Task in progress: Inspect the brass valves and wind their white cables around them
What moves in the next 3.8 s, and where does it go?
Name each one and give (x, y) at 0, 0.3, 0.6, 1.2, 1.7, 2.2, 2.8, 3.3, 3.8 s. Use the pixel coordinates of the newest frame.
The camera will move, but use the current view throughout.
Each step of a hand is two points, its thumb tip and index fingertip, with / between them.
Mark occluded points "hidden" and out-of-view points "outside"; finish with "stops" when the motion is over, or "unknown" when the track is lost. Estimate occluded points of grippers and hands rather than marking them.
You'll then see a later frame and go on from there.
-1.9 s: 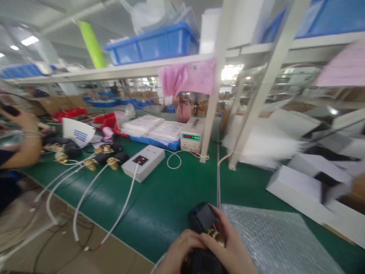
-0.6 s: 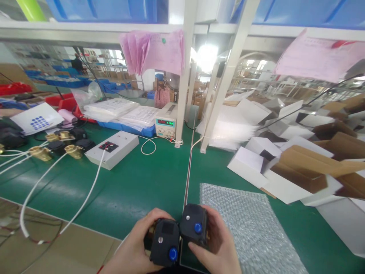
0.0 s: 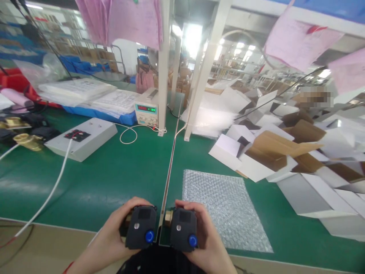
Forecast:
brass valve with black actuator and white cable: (140, 227) (140, 227) (141, 227) (147, 200) stops
brass valve with black actuator and white cable: (182, 228) (180, 232) (182, 231) (167, 228) (159, 240) (160, 244) (155, 251) (142, 271) outside
left hand: (144, 235)/(148, 211) (144, 234)/(148, 211) (144, 234)/(147, 211) (149, 200)/(145, 180) (141, 233)/(155, 215) (149, 236)/(157, 226) outside/(158, 211) outside/(154, 243) outside/(157, 254)
right hand: (175, 245)/(183, 212) (176, 247)/(182, 215) (176, 245)/(183, 213) (162, 246)/(171, 207) (148, 253)/(166, 215) (150, 262)/(167, 217) outside/(162, 222) (155, 263)/(156, 247) outside

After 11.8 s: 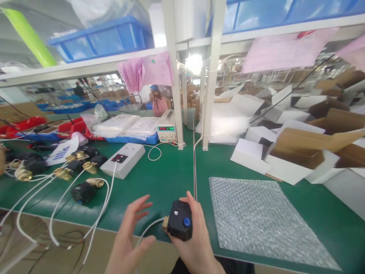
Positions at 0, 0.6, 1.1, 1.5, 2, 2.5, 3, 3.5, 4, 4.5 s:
brass valve with black actuator and white cable: (179, 221) (196, 270) (195, 263) (194, 269) (186, 251) (196, 246) (206, 252) (187, 258) (167, 236) (171, 224)
left hand: (148, 230)/(142, 200) (202, 266)/(200, 243) (205, 273)/(202, 243) outside/(198, 246) outside/(187, 232) (200, 260)/(191, 220) (199, 252)/(189, 216) (181, 233)/(181, 223) (167, 217)/(182, 219) (165, 214)/(178, 209)
right hand: (175, 224)/(187, 194) (194, 251)/(198, 221) (194, 261)/(192, 233) (193, 267)/(193, 235) outside/(179, 251) (201, 254)/(179, 265) (213, 258)/outside outside/(180, 256) unknown

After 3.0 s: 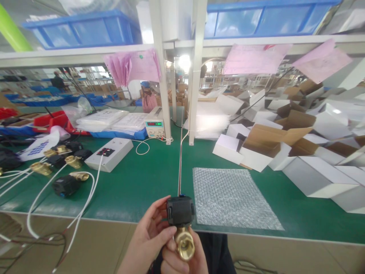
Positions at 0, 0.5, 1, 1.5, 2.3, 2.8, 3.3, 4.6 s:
brass valve with black actuator and white cable: (182, 225) (164, 228) (150, 217) (154, 206) (153, 227) (167, 232) (164, 208) (176, 215)
left hand: (175, 224)/(170, 199) (160, 208)/(162, 204) (150, 202)/(164, 201) (149, 200)/(161, 194) unknown
right hand: (187, 227)/(171, 253) (166, 243)/(160, 229) unknown

